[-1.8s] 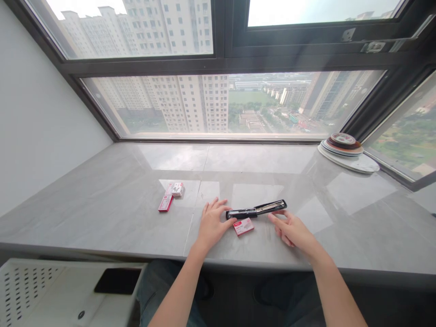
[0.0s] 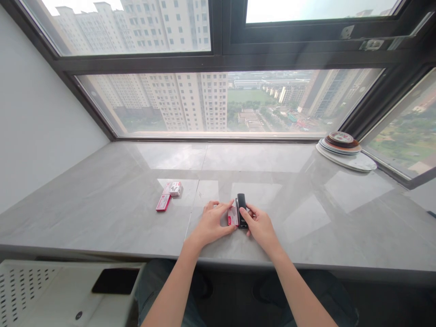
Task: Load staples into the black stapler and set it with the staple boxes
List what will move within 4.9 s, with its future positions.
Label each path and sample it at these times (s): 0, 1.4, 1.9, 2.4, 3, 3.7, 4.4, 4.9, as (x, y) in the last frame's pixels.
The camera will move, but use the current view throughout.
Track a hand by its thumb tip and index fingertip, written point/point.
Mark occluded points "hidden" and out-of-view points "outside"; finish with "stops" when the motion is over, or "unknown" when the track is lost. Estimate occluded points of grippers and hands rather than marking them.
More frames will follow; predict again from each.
black stapler: (242, 211) (243, 209) (242, 210) (242, 211) (242, 210) (242, 210) (243, 211) (286, 201)
pink staple box: (163, 203) (211, 216) (234, 216) (234, 218) hidden hidden hidden hidden
pink staple box: (168, 189) (168, 189) (168, 189) (195, 200) (232, 216) (234, 216) (235, 217) (281, 207)
small white printed box: (176, 188) (176, 188) (176, 188) (176, 188) (176, 188) (179, 189) (233, 199) (276, 191)
left hand: (235, 226)/(235, 200) (213, 224)/(213, 208) (242, 232)/(241, 210) unknown
right hand: (243, 209)/(242, 204) (244, 208)/(244, 205) (244, 210)/(243, 209) (244, 209)/(244, 208) (244, 210)/(243, 208) (247, 221)/(254, 206) (238, 230)/(237, 214) (284, 220)/(283, 212)

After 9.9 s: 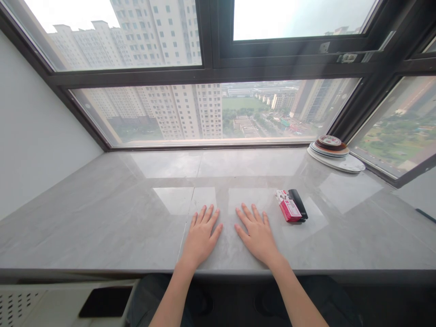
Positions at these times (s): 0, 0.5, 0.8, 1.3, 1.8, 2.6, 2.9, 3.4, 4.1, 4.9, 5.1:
black stapler: (298, 204) (298, 204) (298, 204) (298, 205) (247, 207) (249, 213) (249, 214) (248, 213) (248, 213) (228, 215) (235, 213)
pink staple box: hidden hidden hidden hidden hidden (217, 215) (217, 215) (217, 215) (216, 214) (230, 228) (234, 231)
pink staple box: hidden hidden hidden hidden hidden (206, 209) (194, 203) (191, 205) stops
pink staple box: (291, 210) (291, 210) (291, 210) (291, 210) (238, 212) (208, 204) (195, 199) (184, 233) (184, 225) stops
small white printed box: (282, 195) (282, 195) (282, 195) (282, 195) (237, 197) (223, 196) stops
left hand: (221, 226)/(222, 211) (221, 226)/(221, 211) (221, 225)/(222, 211) (220, 225)/(221, 210) (220, 224)/(221, 210) (213, 207)/(209, 202) (198, 201)/(194, 197) (189, 232)/(185, 227) (220, 213)/(215, 203) (232, 240)/(231, 222) (230, 242)/(231, 224)
right hand: (238, 225)/(237, 209) (239, 226)/(237, 209) (242, 222)/(237, 212) (301, 197)/(300, 195) (247, 204)/(244, 205) (249, 211)/(248, 207) (249, 211)/(248, 207) (249, 211)/(249, 208) (245, 215)/(252, 202) (224, 217)/(226, 208) (238, 203)/(240, 201)

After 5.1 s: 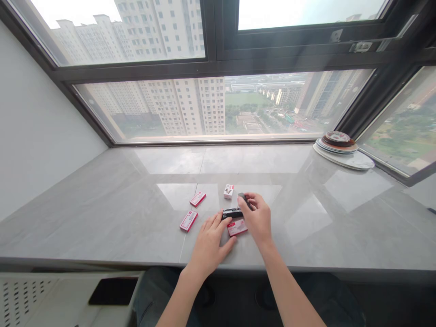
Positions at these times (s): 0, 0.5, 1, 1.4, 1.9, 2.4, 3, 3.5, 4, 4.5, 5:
black stapler: (238, 209) (249, 208) (250, 209) (250, 209) (252, 210) (250, 210) (250, 210) (247, 210) (231, 211) (237, 209) (239, 207)
pink staple box: (237, 227) (238, 228) (241, 230) (236, 230) (230, 231) (236, 229) (240, 229) (241, 230) (241, 230) (199, 225) (193, 215)
left hand: (233, 237)/(234, 220) (231, 236)/(233, 224) (231, 237)/(232, 227) (231, 236)/(233, 225) (230, 236)/(232, 222) (230, 236)/(230, 225) (230, 226)/(230, 229) (245, 235)/(233, 216) (240, 237)/(237, 224) (200, 226)/(194, 214) (196, 218)/(193, 192)
right hand: (242, 199)/(243, 197) (253, 215)/(253, 227) (251, 219)/(254, 222) (232, 212)/(232, 215) (225, 214)/(223, 216) (243, 230)/(241, 230) (258, 224)/(264, 233) (259, 209)/(256, 203) (233, 211)/(235, 207) (240, 212)/(242, 208) (241, 210)/(243, 207)

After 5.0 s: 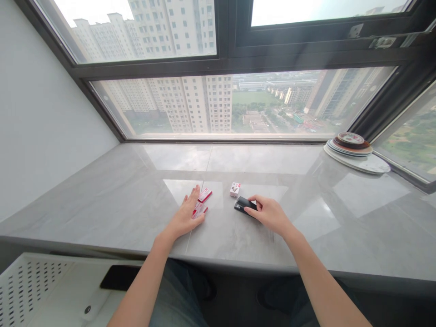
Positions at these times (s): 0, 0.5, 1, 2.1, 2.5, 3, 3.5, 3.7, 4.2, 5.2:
black stapler: (246, 205) (254, 211) (236, 208) (185, 197) stops
pink staple box: (200, 211) hidden hidden (175, 204) stops
pink staple box: (205, 195) (221, 191) (219, 194) (171, 187) stops
pink staple box: (196, 208) hidden hidden hidden (167, 202) stops
small white printed box: (235, 189) (235, 189) (228, 195) (179, 188) stops
left hand: (202, 213)/(200, 188) (233, 205)/(229, 187) (229, 208)/(231, 197) (168, 195)/(169, 184) (238, 220)/(238, 204) stops
right hand: (248, 208)/(249, 205) (254, 208)/(253, 205) (235, 207)/(232, 201) (227, 208)/(227, 194) (256, 223)/(253, 206) stops

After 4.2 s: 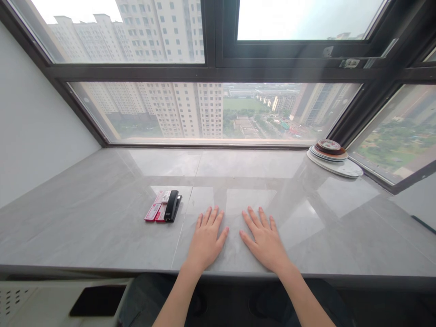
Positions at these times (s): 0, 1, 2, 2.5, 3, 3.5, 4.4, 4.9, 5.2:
black stapler: (172, 205) (172, 205) (172, 205) (172, 205) (172, 205) (172, 205) (172, 205) (192, 198) (222, 206)

